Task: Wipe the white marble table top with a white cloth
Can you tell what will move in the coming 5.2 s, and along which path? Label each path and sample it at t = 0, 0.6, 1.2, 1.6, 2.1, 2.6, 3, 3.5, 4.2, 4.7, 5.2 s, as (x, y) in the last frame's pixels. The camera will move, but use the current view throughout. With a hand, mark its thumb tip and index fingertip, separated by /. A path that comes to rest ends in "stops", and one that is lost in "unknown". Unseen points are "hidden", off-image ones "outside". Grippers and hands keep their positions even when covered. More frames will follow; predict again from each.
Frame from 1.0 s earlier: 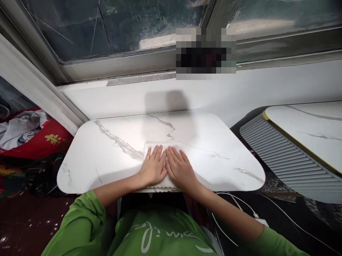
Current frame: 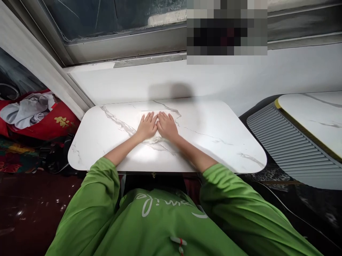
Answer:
white cloth: (156, 128) (125, 144) (135, 114) (152, 148) (155, 112) (174, 132) (178, 142) (183, 114) (210, 144) (208, 110) (228, 145)
left hand: (155, 124)/(157, 116) (123, 141)/(124, 131) (135, 111)/(136, 105) (155, 145)/(154, 133) (155, 109)/(156, 103) (177, 128)/(173, 118) (182, 140)/(181, 128) (185, 110)/(185, 103) (215, 143)/(212, 129) (212, 107)/(209, 99) (236, 144)/(231, 130)
right hand: (158, 121)/(157, 114) (125, 137)/(123, 128) (138, 109)/(136, 105) (156, 143)/(153, 132) (159, 108)/(156, 102) (178, 126)/(173, 118) (183, 136)/(178, 126) (188, 108)/(184, 103) (216, 136)/(209, 126) (213, 104)/(206, 99) (236, 140)/(229, 127)

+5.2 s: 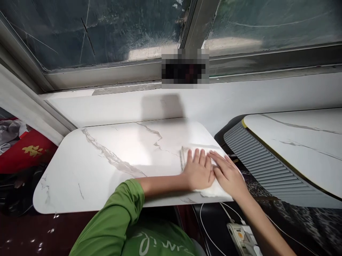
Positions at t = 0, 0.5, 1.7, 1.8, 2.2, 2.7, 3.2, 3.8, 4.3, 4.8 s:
white cloth: (208, 172) (203, 162) (163, 175) (159, 164) (148, 139) (136, 173) (121, 147) (117, 155) (107, 170) (117, 140)
left hand: (215, 172)/(208, 155) (211, 162)/(206, 148) (167, 175)/(167, 159) (163, 162)/(163, 149) (149, 136)/(149, 128) (138, 172)/(139, 159) (120, 140)/(122, 135) (116, 151)/(118, 143) (107, 166)/(110, 154) (115, 136)/(118, 130)
right hand: (215, 166)/(206, 152) (210, 155)/(202, 145) (166, 168)/(163, 155) (162, 156)/(161, 146) (150, 132)/(147, 128) (142, 168)/(135, 156) (123, 143)/(120, 135) (118, 152)/(117, 143) (109, 168)/(107, 154) (118, 137)/(117, 129)

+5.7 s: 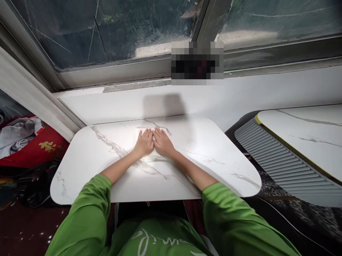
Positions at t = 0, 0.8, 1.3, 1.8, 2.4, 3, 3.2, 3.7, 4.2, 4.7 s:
white cloth: (153, 144) (171, 173) (170, 140) (189, 151) (217, 150) (205, 144) (203, 164) (184, 150) (173, 141) (168, 172)
left hand: (151, 140)/(153, 132) (177, 171)/(172, 155) (173, 138)/(173, 128) (194, 149)/(189, 137) (220, 148)/(219, 136) (207, 142)/(207, 132) (206, 164)/(207, 150) (187, 148)/(188, 136) (175, 139)/(174, 129) (171, 171)/(169, 155)
right hand: (154, 140)/(153, 131) (177, 168)/(169, 153) (175, 136)/(171, 126) (194, 147)/(187, 135) (222, 145)/(214, 133) (210, 140)/(205, 130) (209, 161)/(203, 146) (188, 144)/(184, 135) (177, 136)/(173, 128) (171, 166)/(164, 152)

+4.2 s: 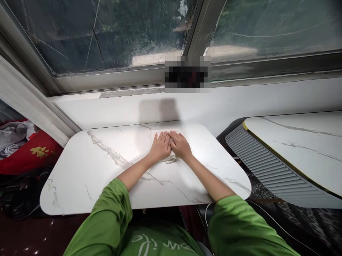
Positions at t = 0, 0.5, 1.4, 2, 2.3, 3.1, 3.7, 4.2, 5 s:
white cloth: (168, 146) (164, 178) (148, 160) (132, 159) (125, 142) (106, 176) (126, 143) (144, 175) (159, 149)
left hand: (170, 144)/(169, 135) (166, 176)/(165, 160) (149, 158)/(149, 147) (132, 156)/(134, 145) (124, 140)/(127, 132) (105, 175)/(109, 161) (126, 143)/(127, 135) (148, 174)/(147, 158) (161, 148)/(161, 138)
right hand: (172, 141)/(168, 133) (167, 171)/(160, 158) (150, 155)/(146, 145) (134, 153)/(131, 144) (125, 137)/(124, 131) (104, 173)/(104, 159) (129, 140)/(125, 134) (147, 170)/(143, 157) (162, 145)/(158, 137)

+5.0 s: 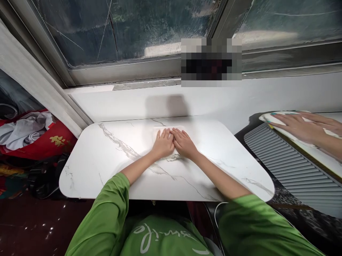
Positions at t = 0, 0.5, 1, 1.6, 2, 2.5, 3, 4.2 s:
white cloth: (171, 144) (195, 172) (188, 133) (236, 179) (218, 139) (212, 142) (211, 171) (159, 164)
left hand: (174, 142)/(173, 133) (201, 172)/(200, 156) (191, 130)/(193, 124) (245, 183)/(243, 165) (220, 138)/(222, 129) (214, 143)/(216, 134) (214, 173)/(214, 158) (158, 162)/(160, 151)
right hand: (175, 139)/(170, 132) (201, 167)/(194, 153) (193, 130)/(190, 122) (244, 177)/(239, 160) (222, 135)/(219, 126) (216, 140)/(215, 132) (216, 168)/(211, 153) (161, 158)/(157, 148)

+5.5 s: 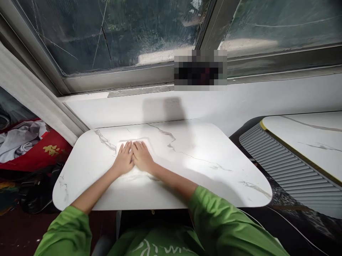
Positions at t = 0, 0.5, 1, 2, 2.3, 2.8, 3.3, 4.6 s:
white cloth: (134, 158) (155, 146) (185, 175) (219, 178) (245, 184) (202, 129) (209, 142) (175, 144)
left hand: (134, 157)/(136, 145) (157, 146)/(156, 136) (192, 174)/(189, 157) (230, 180)/(220, 162) (257, 187)/(248, 167) (208, 126)/(208, 120) (213, 141)/(212, 132) (179, 140)/(179, 132)
right hand: (134, 154)/(130, 147) (158, 142)/(151, 138) (191, 170)/(181, 158) (224, 173)/(213, 161) (253, 179)/(237, 165) (207, 123)/(201, 120) (213, 137)/(206, 131) (180, 137)/(174, 132)

